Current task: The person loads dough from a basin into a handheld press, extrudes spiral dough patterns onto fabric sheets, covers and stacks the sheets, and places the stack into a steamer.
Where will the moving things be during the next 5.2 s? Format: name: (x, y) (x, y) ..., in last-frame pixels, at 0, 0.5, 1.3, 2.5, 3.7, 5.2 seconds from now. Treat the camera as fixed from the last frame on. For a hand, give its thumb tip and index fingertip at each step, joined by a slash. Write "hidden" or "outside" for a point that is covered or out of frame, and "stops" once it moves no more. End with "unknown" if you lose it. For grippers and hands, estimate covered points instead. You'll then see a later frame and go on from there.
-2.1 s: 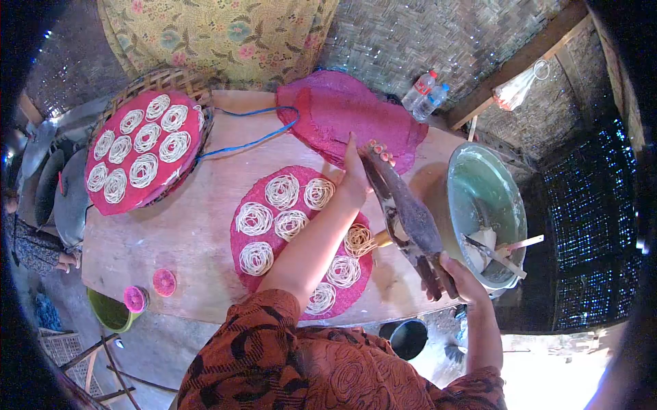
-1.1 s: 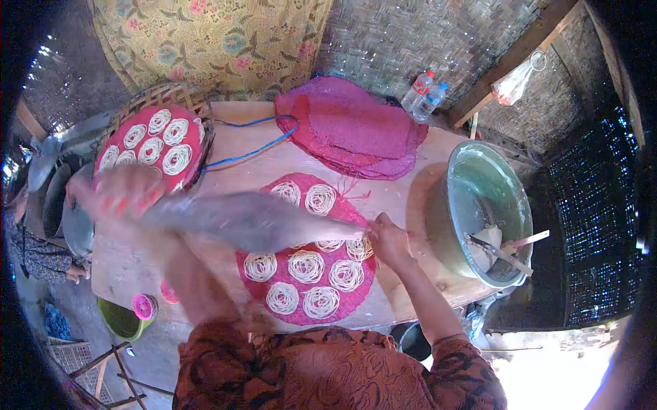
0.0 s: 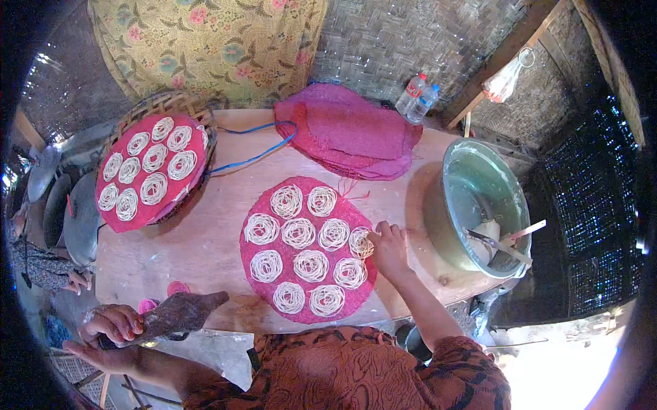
wooden press handle with plunger: (180, 313) (174, 312) (174, 308) (164, 309) (162, 332) (162, 313)
wooden press handle with brass barrel: (174, 335) (170, 334) (167, 332) (162, 333) (163, 353) (160, 335)
round red fabric sheet: (354, 128) (354, 128) (354, 128) (348, 122) (312, 233) (310, 247)
left hand: (67, 342)/(116, 342) (64, 341)/(109, 338) (64, 335)/(107, 333) (65, 334)/(108, 333) (69, 347)/(110, 346) (66, 341)/(99, 342)
right hand: (379, 246)/(370, 240) (377, 247)/(368, 240) (380, 192)/(381, 184) (358, 135)/(360, 130) (331, 302)/(315, 287) (376, 170)/(382, 165)

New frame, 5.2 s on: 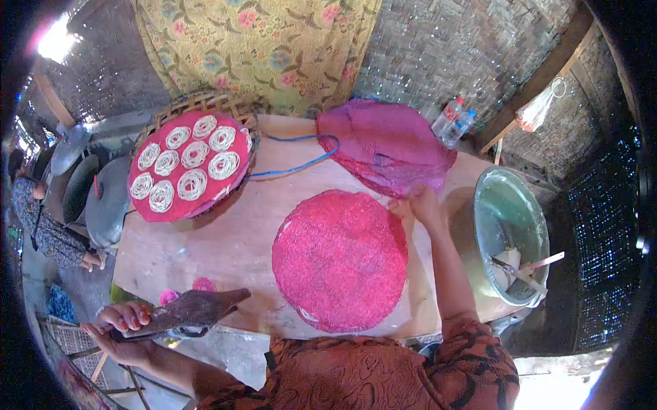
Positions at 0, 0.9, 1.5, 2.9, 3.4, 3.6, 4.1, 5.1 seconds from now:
wooden press handle with plunger: (195, 309) (211, 330) (200, 329) (197, 330) (223, 337) (298, 303) (339, 272) (349, 282)
wooden press handle with brass barrel: (190, 330) (203, 351) (196, 351) (189, 352) (217, 357) (288, 326) (329, 291) (340, 305)
left hand: (84, 325)/(122, 330) (97, 344)/(140, 347) (103, 344)/(138, 342) (109, 345)/(149, 347) (85, 300)/(128, 330) (159, 220)/(191, 237) (261, 210)/(273, 218) (264, 212)/(273, 228)
right hand: (412, 191)/(418, 187) (384, 324)/(384, 316) (377, 332)/(374, 321) (376, 201)/(379, 200) (357, 259)/(354, 238) (370, 323)/(347, 336) (375, 289)/(371, 316) (394, 295)/(388, 319)

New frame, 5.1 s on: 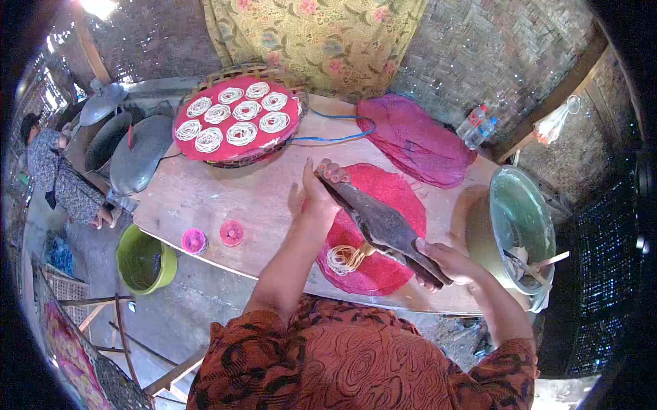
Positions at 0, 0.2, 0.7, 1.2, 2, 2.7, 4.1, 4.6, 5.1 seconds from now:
wooden press handle with plunger: (383, 223) (380, 224) (355, 211) (361, 219) (417, 244) (422, 243) (369, 266) (501, 363) (579, 245)
wooden press handle with brass barrel: (372, 246) (370, 246) (348, 235) (345, 233) (404, 259) (411, 258) (366, 295) (424, 248) (493, 177)
left hand: (314, 157)/(320, 170) (311, 157)/(315, 170) (264, 148)/(269, 164) (261, 129)/(283, 152) (349, 165)/(361, 184) (362, 166)/(370, 183) (383, 302)/(393, 267) (418, 312)/(427, 299) (502, 197)/(504, 189)
right hand: (423, 237)/(413, 268) (416, 224)/(384, 247) (354, 245)/(340, 251) (410, 230)/(385, 261) (445, 259)/(439, 289) (451, 256)/(444, 286) (438, 281)/(429, 261) (443, 347)/(451, 324) (609, 208)/(612, 202)

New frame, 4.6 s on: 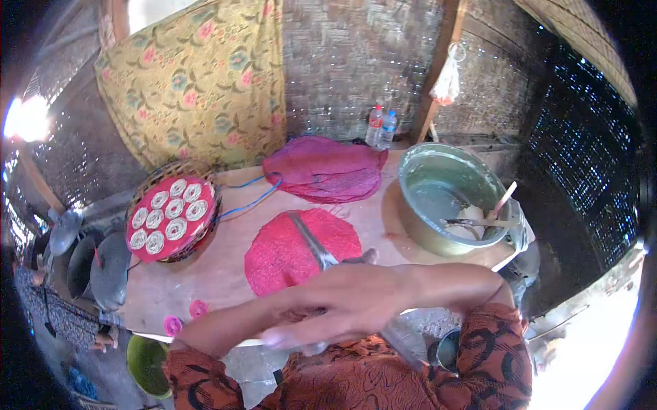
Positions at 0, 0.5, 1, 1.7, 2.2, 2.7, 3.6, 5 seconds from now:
wooden press handle with plunger: (395, 336) (501, 173) (479, 149) (463, 165) (457, 164) (471, 163) (457, 165) (464, 172)
wooden press handle with brass barrel: (326, 261) (363, 172) (438, 118) (428, 124) (419, 119) (451, 107) (447, 123) (461, 144)
dough-covered knife: (480, 222) (480, 222) (455, 184) (480, 185) (481, 212) (475, 200) (474, 230) (470, 236)
left hand: (348, 315)/(354, 302) (383, 183)/(383, 175) (449, 121)/(447, 117) (439, 126)/(434, 124) (429, 121)/(427, 123) (453, 108)/(450, 115) (458, 136)/(456, 131) (471, 150)/(471, 138)
right hand: (321, 335)/(273, 310) (516, 116)/(517, 108) (481, 199)/(475, 197) (513, 203)/(509, 186) (512, 211)/(508, 202) (514, 194)/(507, 187) (507, 213)/(494, 210) (498, 217)/(488, 213)

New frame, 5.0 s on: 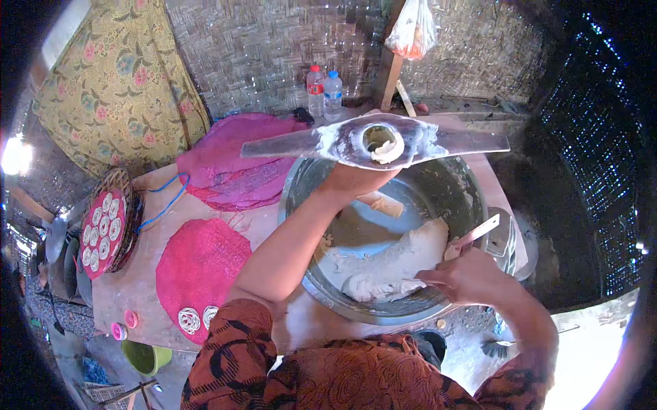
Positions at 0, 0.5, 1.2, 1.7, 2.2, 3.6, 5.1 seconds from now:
wooden press handle with plunger: (378, 202) (304, 236) (163, 294) (173, 302) hidden (210, 322) (147, 368)
wooden press handle with brass barrel: (380, 142) (437, 151) (297, 198) (302, 187) (378, 247) (355, 178) (132, 344)
dough-covered knife: (402, 284) (527, 237) (461, 255) (460, 248) (410, 262) (409, 210) (415, 279)
scooped lump of dough: (372, 287) (517, 183) (314, 186) (313, 173) (388, 241) (375, 171) (134, 344)
left hand: (403, 157)/(407, 129) (449, 158)/(460, 94) (325, 222)/(305, 181) (322, 216)/(320, 162) (369, 238)/(348, 207) (381, 186)/(347, 146) (133, 350)/(128, 320)
right hand: (441, 285)/(424, 275) (554, 283)/(543, 271) (537, 316)/(540, 295) (542, 309)/(546, 290) (489, 309)/(489, 294) (462, 287)/(471, 254) (145, 398)/(147, 332)

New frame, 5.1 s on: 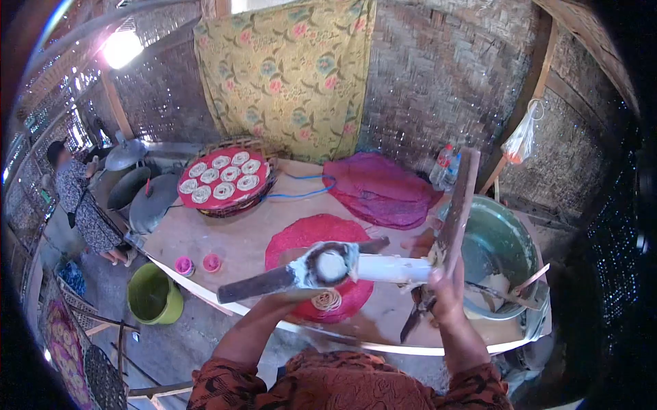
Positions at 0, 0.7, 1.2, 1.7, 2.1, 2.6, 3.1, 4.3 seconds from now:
wooden press handle with plunger: (443, 251) (324, 245) (377, 218) (386, 250) (375, 240) (370, 242) (356, 228) (317, 230)
wooden press handle with brass barrel: (326, 265) (310, 283) (341, 249) (367, 262) (357, 254) (356, 254) (342, 242) (308, 243)
left hand: (335, 269)/(337, 244) (315, 308)/(329, 289) (314, 130)/(364, 135) (345, 198)/(362, 200) (334, 184)/(347, 188) (330, 187)/(345, 191) (316, 171)/(328, 177) (268, 187)/(281, 191)
right hand: (438, 271)/(425, 239) (345, 308)/(352, 256) (411, 295)/(358, 299) (398, 274)/(386, 289) (390, 273)/(384, 286) (386, 277)/(383, 285) (377, 263)/(367, 275) (340, 247)/(346, 270)

